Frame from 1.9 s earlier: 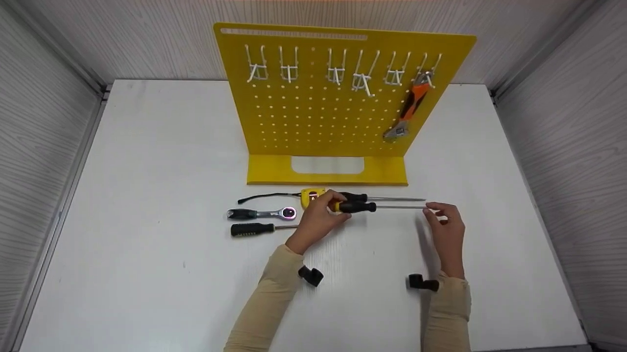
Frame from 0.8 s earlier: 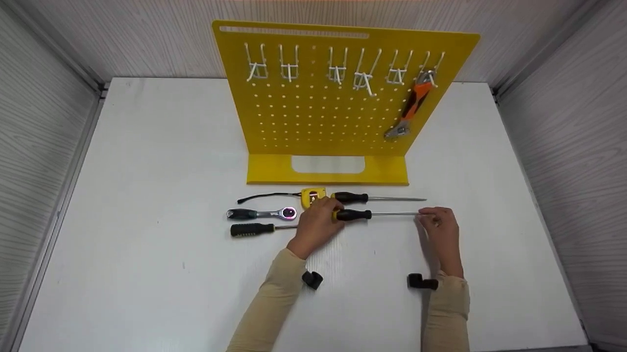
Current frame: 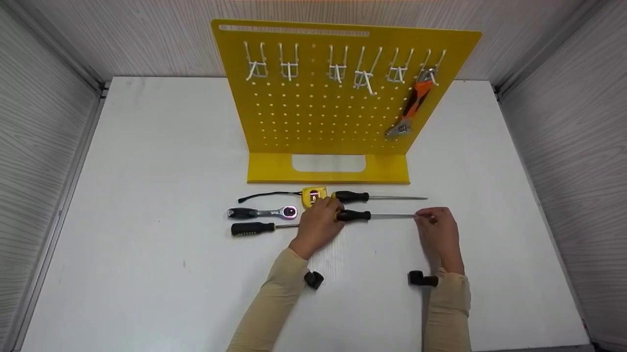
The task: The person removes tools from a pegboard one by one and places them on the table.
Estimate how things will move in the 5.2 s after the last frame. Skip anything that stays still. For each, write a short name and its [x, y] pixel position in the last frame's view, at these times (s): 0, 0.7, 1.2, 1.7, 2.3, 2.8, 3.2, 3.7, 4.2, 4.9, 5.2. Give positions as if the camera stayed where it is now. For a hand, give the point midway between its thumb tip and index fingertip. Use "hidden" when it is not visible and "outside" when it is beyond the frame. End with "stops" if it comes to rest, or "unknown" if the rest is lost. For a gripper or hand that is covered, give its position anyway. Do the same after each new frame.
left hand: [337, 211] [336, 210] [338, 209] [340, 208] [344, 194] [348, 173] [358, 158] [375, 131] [387, 113] [392, 106] [400, 103]
right hand: [413, 211] [413, 211] [414, 211] [415, 210] [424, 194] [426, 183] [419, 174] [408, 156] [400, 145] [398, 135] [395, 134]

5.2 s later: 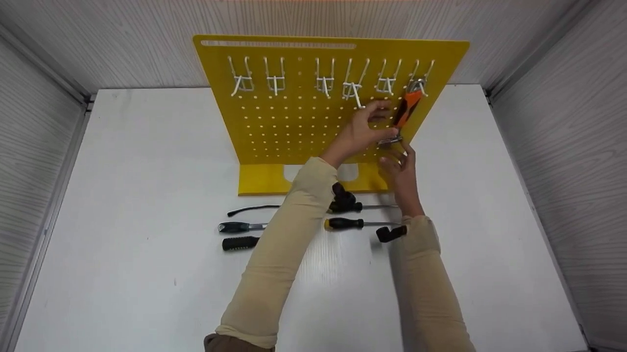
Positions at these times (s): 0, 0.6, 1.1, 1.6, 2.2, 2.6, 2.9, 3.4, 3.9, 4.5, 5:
orange and black adjustable wrench: [404, 113] [403, 113] [401, 116] [400, 122] [405, 132] [404, 136] [407, 137] [407, 147] [402, 156] [399, 161] [394, 167]
left hand: [391, 113] [399, 111] [398, 113] [399, 114] [403, 118] [403, 122] [406, 124] [405, 135] [400, 144] [394, 147] [385, 144]
right hand: [387, 143] [387, 142] [382, 150] [380, 160] [386, 168] [385, 171] [388, 171] [387, 178] [387, 184] stops

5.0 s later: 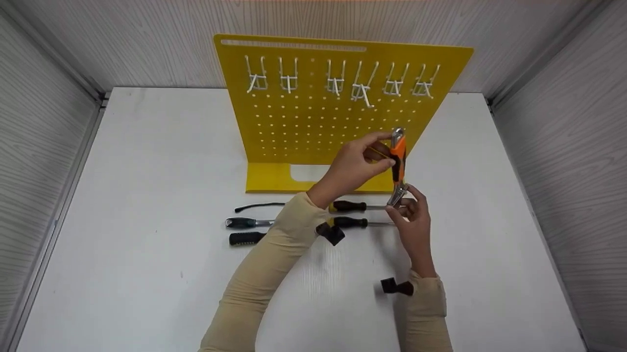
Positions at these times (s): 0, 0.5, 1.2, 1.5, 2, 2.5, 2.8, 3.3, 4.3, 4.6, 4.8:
orange and black adjustable wrench: [399, 168] [396, 174] [391, 180] [389, 182] [383, 188] [382, 194] [382, 198] [381, 207] [380, 221] [380, 227] [377, 231]
left hand: [391, 145] [389, 150] [379, 159] [373, 161] [363, 170] [357, 179] [354, 185] [351, 197] [349, 216] [347, 222] [345, 226]
right hand: [391, 190] [390, 193] [395, 198] [397, 198] [399, 201] [405, 204] [408, 206] [409, 211] [410, 220] [409, 225] [407, 229]

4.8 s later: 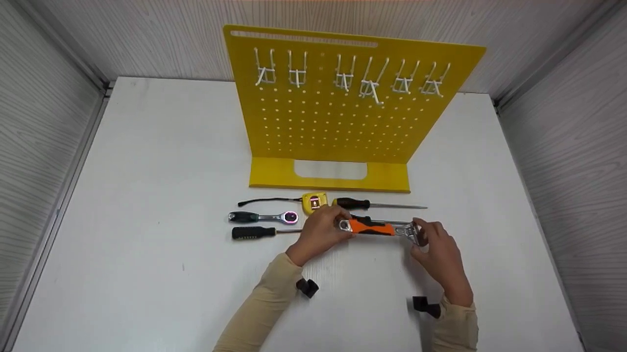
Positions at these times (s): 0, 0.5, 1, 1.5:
orange and black adjustable wrench: [380, 229] [376, 235] [373, 238] [372, 239]
left hand: [348, 223] [343, 229] [339, 233] [339, 234]

